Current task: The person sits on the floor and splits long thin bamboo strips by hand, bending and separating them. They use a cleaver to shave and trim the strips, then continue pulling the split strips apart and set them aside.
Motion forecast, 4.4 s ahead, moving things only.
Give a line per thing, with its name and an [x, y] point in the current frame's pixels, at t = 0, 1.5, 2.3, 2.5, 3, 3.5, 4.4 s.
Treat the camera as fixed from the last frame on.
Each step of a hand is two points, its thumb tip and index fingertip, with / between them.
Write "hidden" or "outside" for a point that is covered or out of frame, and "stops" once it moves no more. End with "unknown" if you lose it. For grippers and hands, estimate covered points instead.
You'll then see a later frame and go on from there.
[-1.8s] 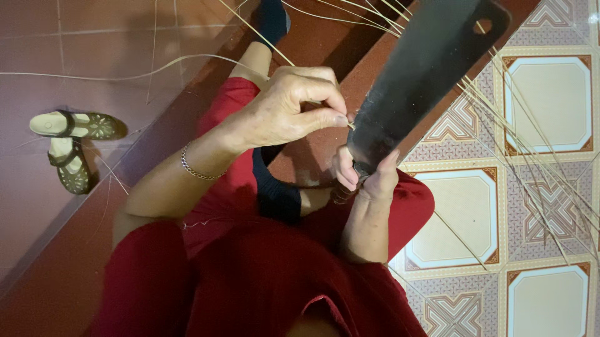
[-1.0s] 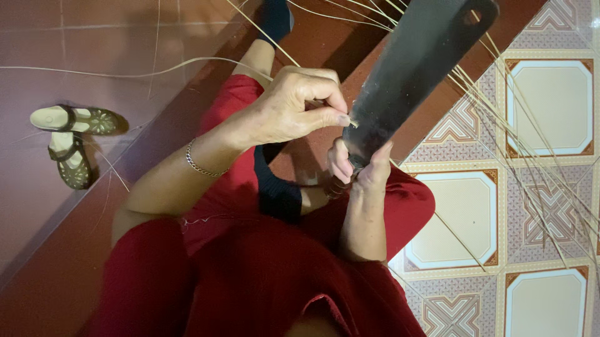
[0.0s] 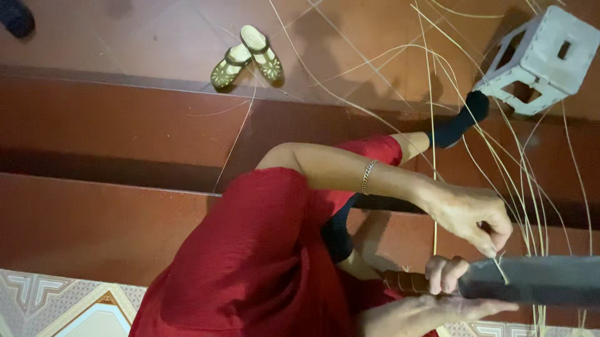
cleaver with wooden handle: [511, 280] [488, 314] [471, 302] [463, 292] [454, 278] [463, 278] [439, 282]
long thin bamboo strip: [352, 105] [349, 154] [341, 163] [347, 170] [358, 150] [350, 132] [340, 158]
left hand: [489, 258]/[486, 250] [431, 283]/[429, 277] [424, 277]/[419, 271] [430, 277]/[434, 271] [440, 291]/[440, 286] [440, 208]/[445, 209] [426, 235]/[423, 232]
right hand: [516, 316]/[457, 280] outside/[431, 281] [449, 334]/[425, 279] [451, 332]/[419, 275] [454, 312]/[417, 280] [465, 304]/[439, 277] [424, 272]/[445, 300]

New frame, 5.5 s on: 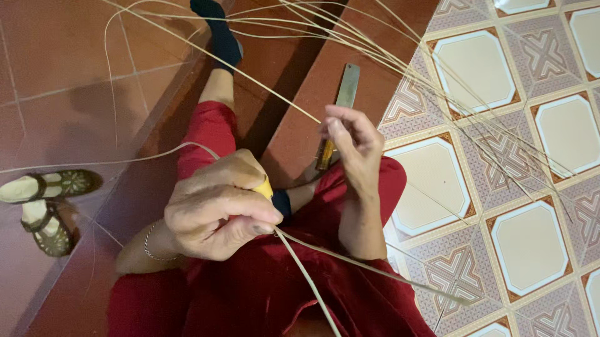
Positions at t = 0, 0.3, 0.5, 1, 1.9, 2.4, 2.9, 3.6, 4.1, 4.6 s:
long thin bamboo strip: [183, 145] [188, 145] [190, 155] [302, 188] [295, 136] [293, 125] [294, 125] [280, 114] [265, 106] [308, 102]
left hand: [277, 229]/[271, 213] [283, 248]/[277, 225] [279, 268]/[275, 242] [298, 187]/[284, 176] [289, 135]/[282, 136] [287, 126]/[279, 130] [288, 130]/[271, 136] [274, 115]/[268, 116] [262, 108]/[254, 111] [298, 106]/[298, 107]
right hand: [334, 128]/[332, 115] [334, 241]/[328, 201] [353, 323]/[337, 276] [390, 155]/[363, 165] [383, 81]/[374, 92] [314, 122]/[304, 115] [310, 118]/[301, 121] [314, 96]/[308, 102] [321, 93]/[310, 94] [331, 102]/[323, 105]

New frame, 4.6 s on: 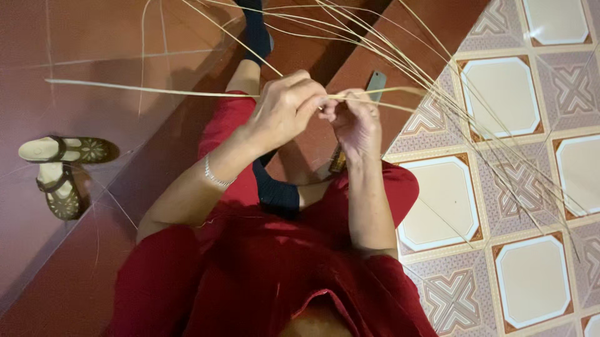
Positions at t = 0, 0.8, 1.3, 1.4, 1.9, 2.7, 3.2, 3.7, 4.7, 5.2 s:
long thin bamboo strip: [330, 96] [290, 291] [303, 179] [307, 165] [311, 122] [308, 103] [318, 120] [304, 121] [282, 123] [283, 112]
left hand: [320, 98]/[320, 99] [278, 282]/[273, 252] [271, 167]/[248, 159] [292, 160]/[266, 161] [304, 115]/[283, 113] [301, 101]/[289, 104] [319, 119]/[295, 124] [295, 121]/[278, 123] [276, 123]/[264, 123] [275, 113]/[262, 116]
right hand: [352, 99]/[343, 101] [340, 255]/[326, 257] [420, 149]/[406, 154] [418, 126]/[408, 130] [416, 88]/[413, 97] [394, 101]/[377, 95] [331, 121]/[322, 119] [338, 116]/[331, 116] [333, 105]/[326, 106] [335, 100]/[326, 98]

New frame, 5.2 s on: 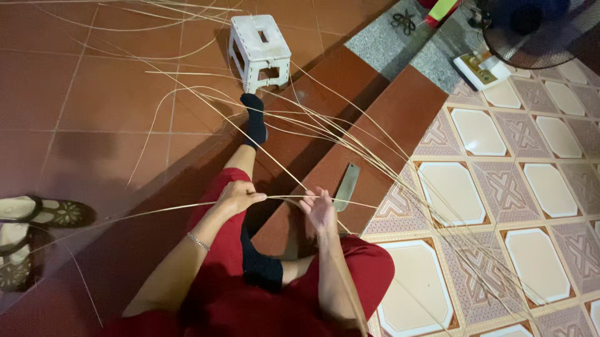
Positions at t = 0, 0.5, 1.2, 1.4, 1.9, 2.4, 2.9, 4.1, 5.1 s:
long thin bamboo strip: [272, 197] [306, 190] outside outside [293, 282] [308, 239] [290, 216] [292, 210] [272, 218]
left hand: [265, 197]/[252, 199] [302, 189]/[294, 192] [285, 314]/[286, 310] [277, 321]/[275, 310] [270, 295]/[227, 287] [280, 235]/[243, 230] [292, 213]/[264, 211] [290, 210]/[265, 212] [266, 218]/[252, 218]
right hand: [319, 190]/[311, 188] [319, 190]/[309, 190] outside outside [368, 257]/[354, 260] [382, 209]/[373, 212] [366, 188]/[360, 190] [297, 213]/[287, 207] [295, 207]/[290, 209]

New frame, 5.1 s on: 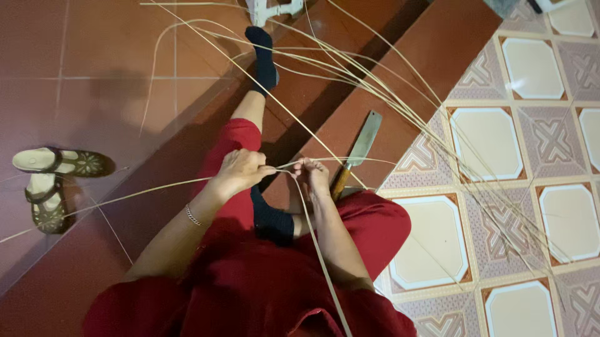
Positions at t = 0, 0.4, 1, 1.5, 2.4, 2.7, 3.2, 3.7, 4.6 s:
long thin bamboo strip: [280, 169] [272, 166] [289, 164] [316, 159] outside [280, 306] [262, 201] [274, 191] [264, 163]
left hand: [273, 170]/[259, 170] [264, 168]/[259, 167] [282, 162]/[283, 164] [309, 163]/[309, 164] [278, 318]/[264, 311] [227, 241]/[219, 223] [237, 200]/[230, 195] [274, 191]/[277, 186] [239, 165]/[245, 161]
right hand: [306, 157]/[300, 159] [311, 152]/[304, 155] [299, 157]/[288, 160] [326, 157]/[321, 156] outside [334, 290]/[322, 288] [376, 158]/[369, 162] [344, 142]/[338, 144] [278, 169]/[285, 149]

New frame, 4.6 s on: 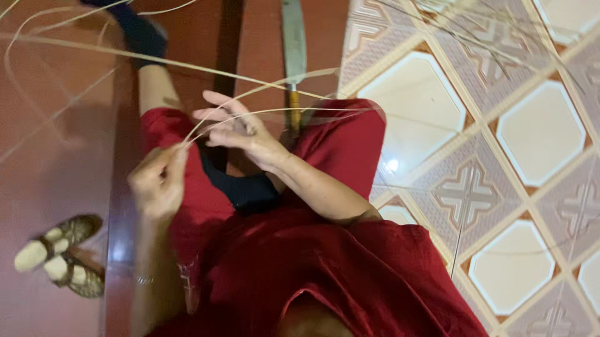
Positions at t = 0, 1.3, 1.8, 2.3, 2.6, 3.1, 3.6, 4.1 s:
long thin bamboo strip: [202, 131] [247, 114] [250, 82] [245, 72] [258, 77] [257, 63] [253, 30] [248, 21]
right hand: [220, 128]/[211, 101] [439, 39]/[430, 43] outside [281, 72]/[278, 72] [260, 105]/[254, 107] [431, 41]/[430, 35] [451, 66]/[469, 41] [350, 6]/outside

